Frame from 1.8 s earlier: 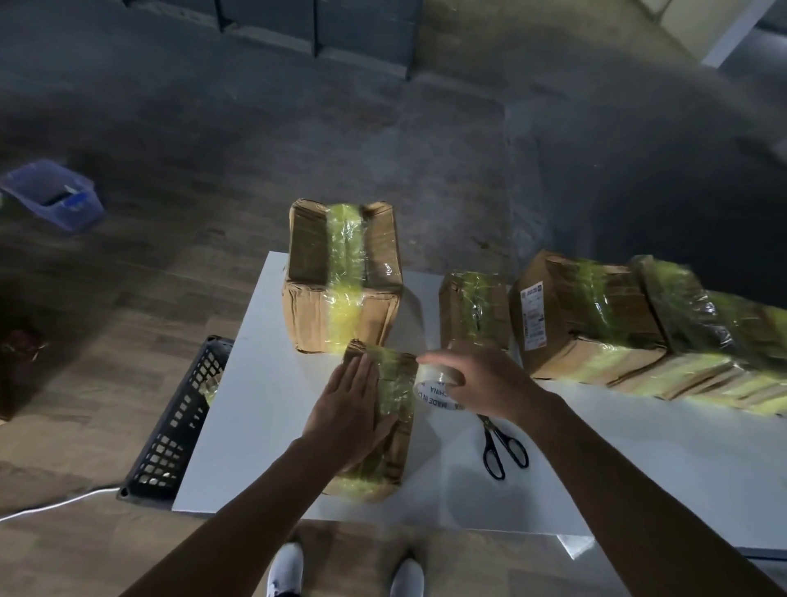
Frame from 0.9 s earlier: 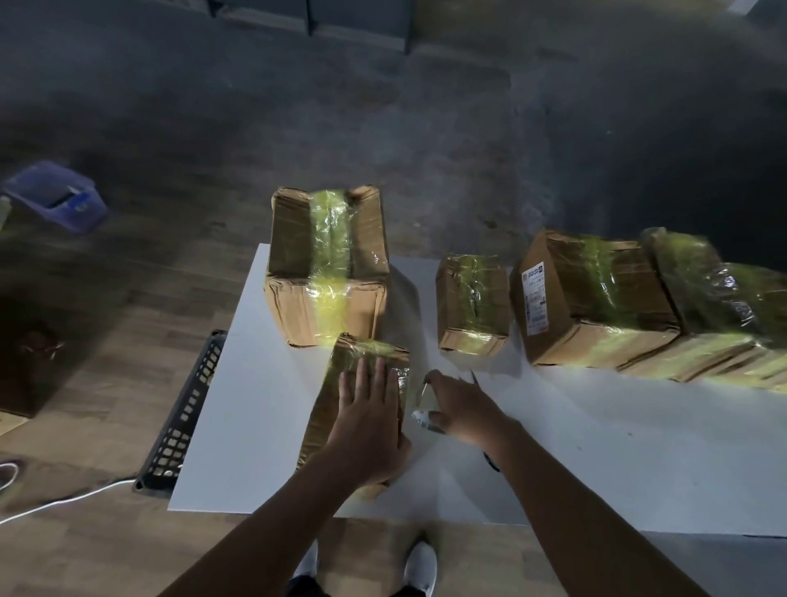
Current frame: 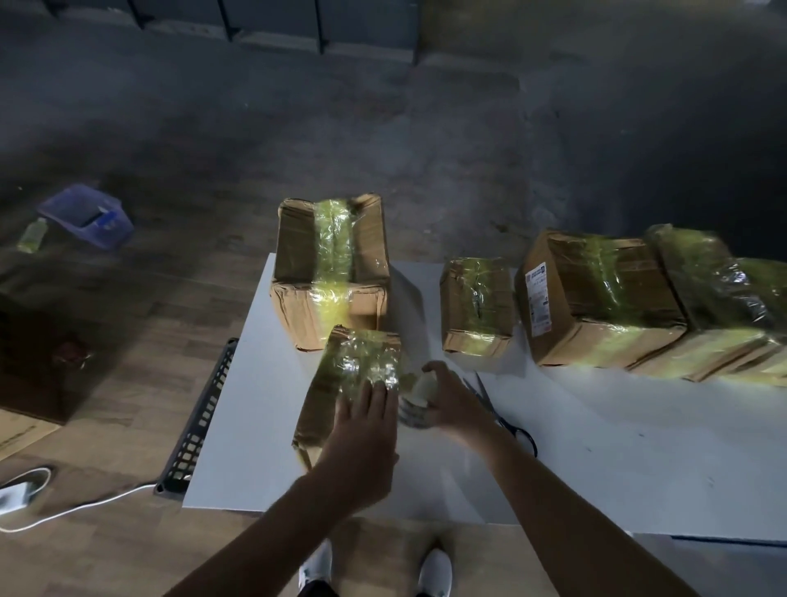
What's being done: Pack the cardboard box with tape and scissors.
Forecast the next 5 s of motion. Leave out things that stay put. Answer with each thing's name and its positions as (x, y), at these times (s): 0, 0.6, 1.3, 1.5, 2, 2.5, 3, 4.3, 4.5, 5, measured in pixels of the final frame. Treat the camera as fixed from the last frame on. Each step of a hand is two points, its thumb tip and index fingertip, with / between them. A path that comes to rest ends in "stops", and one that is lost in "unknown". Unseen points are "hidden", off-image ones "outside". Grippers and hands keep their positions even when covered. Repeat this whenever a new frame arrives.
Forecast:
narrow taped cardboard box with label: (347, 400) (371, 398) (383, 360) (407, 351) stops
roll of clear tape: (419, 400) (438, 380) (451, 405) (453, 408) (459, 418) (466, 436) (458, 432) (449, 442) (450, 443) (455, 445)
black-handled scissors: (499, 421) (499, 421) (499, 421) (499, 421) (499, 421) (499, 421) (501, 422) (513, 411) (503, 412) (498, 409)
left hand: (393, 446)/(392, 379) (404, 337)/(400, 342) (456, 370)/(456, 368) (470, 403)/(472, 400) (434, 407)/(428, 413) (447, 420)/(441, 425) (423, 411)/(420, 422) (423, 412)/(421, 423) (426, 412)/(424, 419) (428, 413)/(428, 424)
right hand: (410, 414)/(421, 370) (459, 366)/(450, 357) (459, 376)/(456, 385) (460, 386)/(457, 393) (472, 395)/(461, 391) (468, 404)/(460, 409) (506, 441)/(519, 428) (497, 410)/(525, 423) (477, 411)/(503, 421) (473, 410)/(497, 421)

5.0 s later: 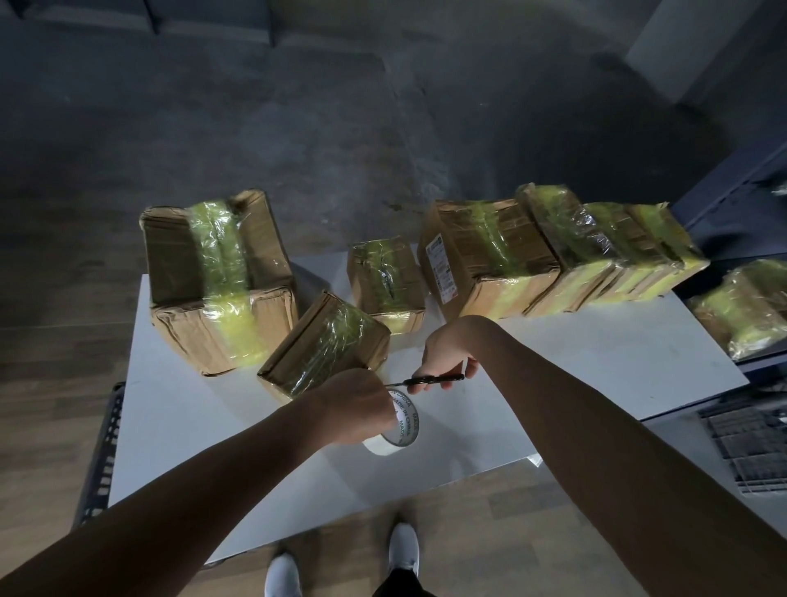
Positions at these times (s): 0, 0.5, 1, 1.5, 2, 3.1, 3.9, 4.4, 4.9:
narrow taped cardboard box with label: (325, 347) (325, 347) (325, 347) (325, 347) (325, 347) (325, 347) (333, 372) (310, 367) (323, 419)
roll of clear tape: (393, 425) (393, 425) (391, 427) (388, 428) (396, 441) (407, 413) (441, 374) stops
black-handled scissors: (425, 380) (426, 378) (430, 381) (431, 386) (454, 388) (427, 393) stops
left hand: (361, 403)/(364, 413) (361, 400)/(363, 414) (359, 402)/(359, 419) (362, 401)/(363, 413) (374, 408)/(372, 423) (399, 415)/(404, 408) (334, 331)/(287, 305) (318, 326)/(259, 309) (275, 398)/(286, 399)
right hand: (404, 387)/(427, 390) (414, 385)/(434, 382) (415, 389)/(433, 393) (422, 392)/(439, 395) (456, 403)/(475, 398) (431, 399)/(436, 399) (383, 370)/(384, 345) (341, 401)/(340, 375) (340, 352)/(334, 358)

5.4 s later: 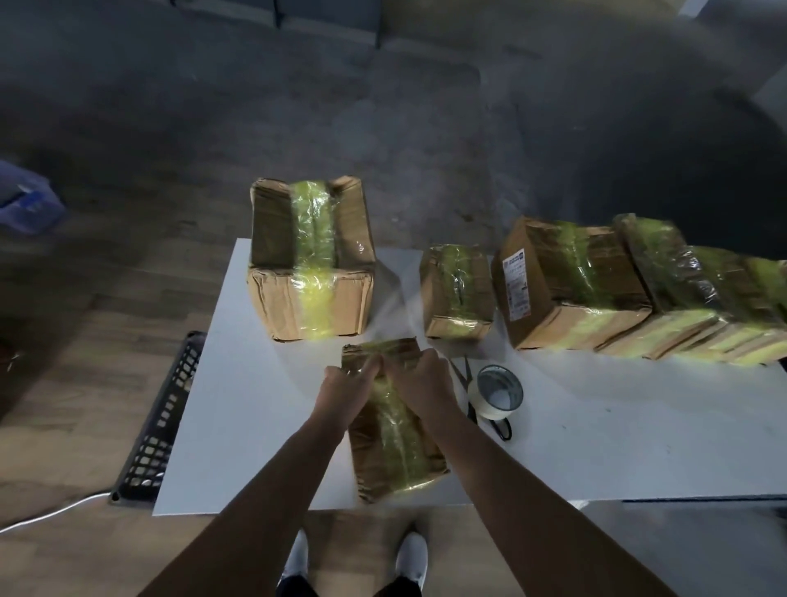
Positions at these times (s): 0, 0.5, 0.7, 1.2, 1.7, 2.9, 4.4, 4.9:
narrow taped cardboard box with label: (393, 421) (399, 419) (398, 417) (385, 402) (377, 410) (379, 421) (370, 390) (378, 397)
left hand: (380, 355)/(347, 374) (378, 365)/(382, 383) (380, 371)/(384, 386) (358, 364)/(357, 382) (366, 374)/(313, 374) (358, 355)/(335, 388) (339, 359)/(340, 379) (360, 363)/(349, 383)
right hand: (379, 354)/(416, 357) (396, 354)/(410, 370) (383, 362)/(410, 362) (430, 344)/(417, 360) (379, 338)/(400, 356) (382, 357)/(417, 364) (416, 354)/(412, 362) (374, 362)/(387, 391)

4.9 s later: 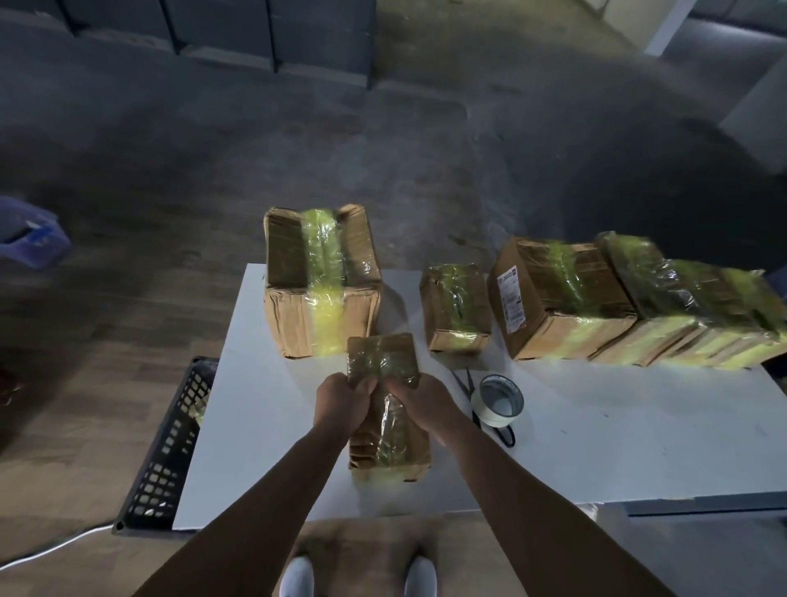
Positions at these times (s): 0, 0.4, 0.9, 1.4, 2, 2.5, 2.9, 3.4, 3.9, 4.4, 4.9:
narrow taped cardboard box with label: (387, 407) (396, 410) (409, 397) (426, 391) (408, 400) (403, 404) (404, 408) (398, 408) (434, 380) (450, 333) (429, 297)
left hand: (369, 375)/(359, 395) (387, 358)/(369, 391) (374, 356)/(382, 388) (408, 375)/(407, 367) (400, 379)/(381, 375) (381, 354)/(365, 371) (375, 356)/(370, 380) (370, 345)/(372, 368) (385, 325)/(409, 342) (436, 311)/(430, 324) (402, 282)/(394, 291)
right hand: (383, 373)/(395, 401) (389, 370)/(403, 376) (432, 340)/(425, 365) (431, 337)/(440, 357) (407, 374)/(430, 370) (413, 352)/(428, 367) (392, 367)/(400, 327) (405, 337)/(403, 338) (481, 317)/(469, 324) (498, 285)/(480, 292) (452, 266)/(438, 278)

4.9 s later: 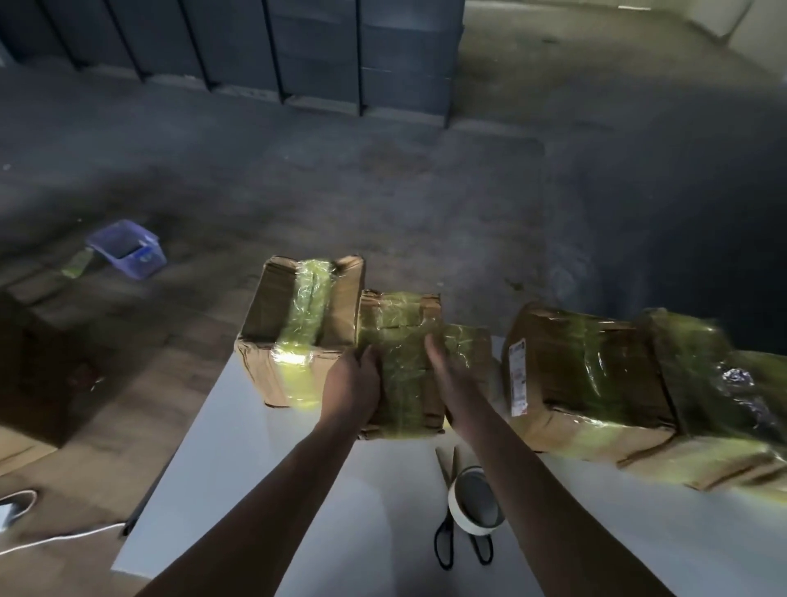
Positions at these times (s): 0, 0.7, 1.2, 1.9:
left hand: (366, 346)/(364, 352) (400, 392)/(381, 360) (412, 422)/(387, 356) (403, 408)/(401, 360)
right hand: (426, 334)/(421, 342) (408, 351)/(432, 357) (414, 360)/(407, 330) (405, 359)/(408, 333)

